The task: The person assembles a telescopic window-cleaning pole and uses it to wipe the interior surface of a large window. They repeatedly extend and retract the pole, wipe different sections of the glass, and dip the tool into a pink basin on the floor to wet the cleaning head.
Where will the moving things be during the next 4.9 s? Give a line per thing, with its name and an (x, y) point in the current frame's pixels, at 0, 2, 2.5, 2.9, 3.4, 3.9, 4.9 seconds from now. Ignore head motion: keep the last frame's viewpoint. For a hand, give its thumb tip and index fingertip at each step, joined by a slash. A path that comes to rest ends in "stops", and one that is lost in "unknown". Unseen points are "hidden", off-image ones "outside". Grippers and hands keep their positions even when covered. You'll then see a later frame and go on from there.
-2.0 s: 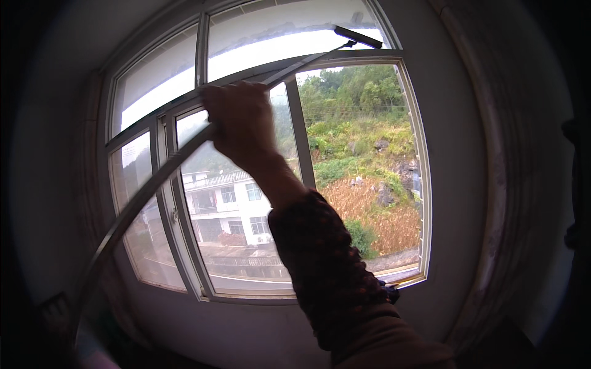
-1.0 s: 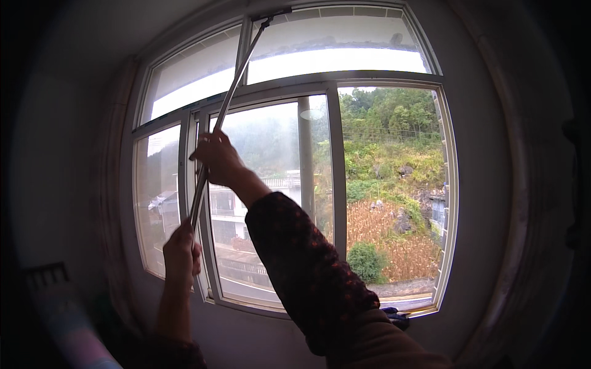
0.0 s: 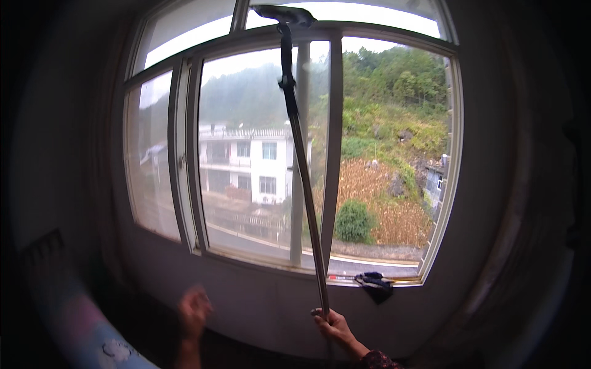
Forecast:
telescopic window squeegee with blue head: (303, 166) (402, 196) (411, 168) (402, 165) (386, 109) (396, 92) (418, 100)
left hand: (202, 297)/(203, 290) (366, 229)/(339, 155) unknown
right hand: (316, 316)/(315, 318) (412, 307)/(410, 304) (403, 277)/(399, 274) (406, 229)/(398, 232) (387, 129)/(373, 129) (395, 122)/(389, 123) (415, 163)/(411, 162)

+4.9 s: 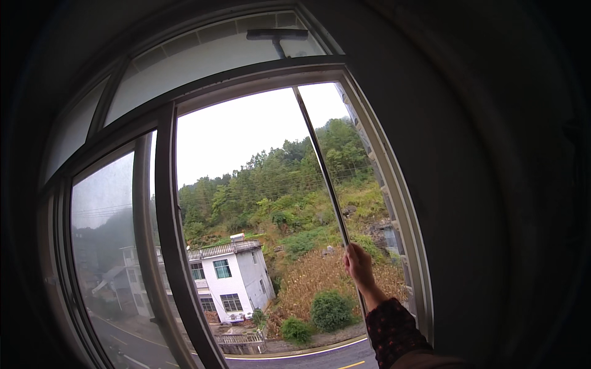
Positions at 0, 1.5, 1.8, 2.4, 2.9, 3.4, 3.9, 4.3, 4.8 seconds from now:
telescopic window squeegee with blue head: (319, 159) (318, 124) (330, 142) (329, 135) (282, 137) (259, 196) (245, 178) (216, 183) (239, 214)
left hand: outside outside outside outside outside outside (314, 342)/(308, 335) (295, 325)/(306, 327) outside
right hand: (348, 248)/(342, 248) (335, 162)/(335, 163) (356, 201)/(354, 203) (350, 190)/(349, 190) (300, 184)/(300, 186) (333, 286)/(333, 279) (271, 249)/(270, 253) (235, 232)/(235, 238) (311, 293)/(308, 290)

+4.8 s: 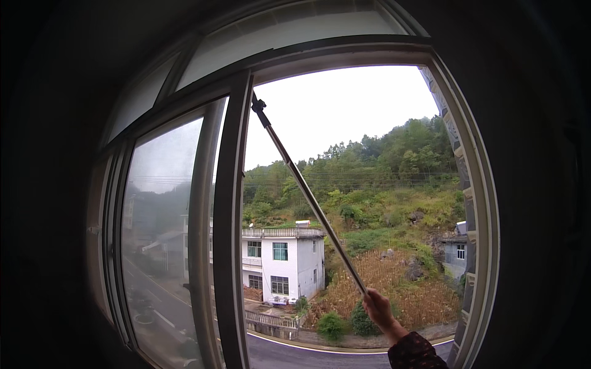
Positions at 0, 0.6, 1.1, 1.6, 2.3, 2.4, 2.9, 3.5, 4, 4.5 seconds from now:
telescopic window squeegee with blue head: (309, 196) (270, 167) (287, 194) (310, 165) (321, 147) (315, 155) (298, 198) (282, 191) (293, 172) (283, 212)
left hand: outside outside outside outside outside outside outside (339, 329)/(340, 339) (343, 367)/(338, 360) outside
right hand: (364, 295)/(361, 291) (285, 199)/(287, 202) (352, 288)/(348, 284) (337, 243)/(333, 243) (334, 207)/(330, 213) (328, 217)/(325, 224) (332, 320)/(329, 312) (309, 286)/(304, 280) (302, 220)/(311, 226) (344, 307)/(352, 308)

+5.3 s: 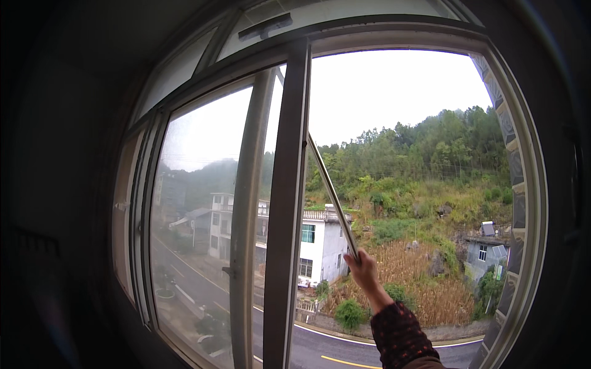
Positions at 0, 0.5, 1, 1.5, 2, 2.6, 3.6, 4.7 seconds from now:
telescopic window squeegee with blue head: (331, 187) (348, 188) (389, 152) (407, 161) (420, 158) (413, 190) outside hidden
right hand: (345, 256)/(354, 260) (371, 270)/(376, 275) (388, 266)/(393, 274) (409, 271)/(409, 278) (422, 246)/(419, 254) (411, 303)/(400, 309) unknown

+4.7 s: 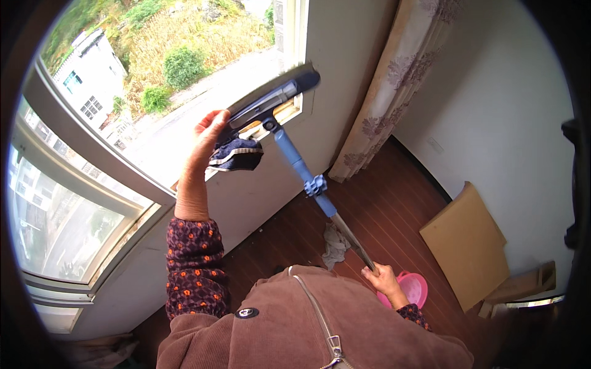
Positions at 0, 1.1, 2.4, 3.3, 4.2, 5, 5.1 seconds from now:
telescopic window squeegee with blue head: (340, 224) (367, 253) (351, 246) (403, 319) (395, 317) (401, 328) (405, 327)
left hand: (224, 113)/(228, 114) (190, 173)/(187, 171) (232, 168)/(225, 162) (232, 163)/(227, 153) (343, 211)/(342, 204) (359, 222)/(358, 217) (355, 223)/(354, 219)
right hand: (363, 271)/(368, 273) (378, 300)/(382, 302) (370, 295)/(374, 296) (388, 339)/(384, 344) (384, 333)/(382, 334) (394, 347)/(390, 348) (395, 348)/(391, 349)

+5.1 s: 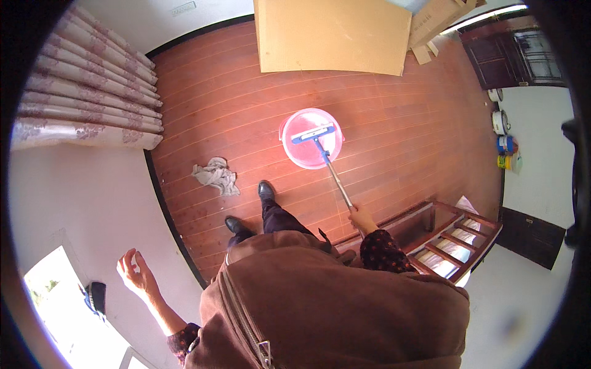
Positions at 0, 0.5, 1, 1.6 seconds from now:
telescopic window squeegee with blue head: (337, 180) (347, 199) (163, 234) hidden
left hand: (136, 254)/(133, 251) (145, 273)/(142, 272) (137, 312)/(134, 312) (137, 317)/(127, 302)
right hand: (350, 209)/(348, 211) (317, 197)/(315, 197) (230, 250)/(227, 248) unknown

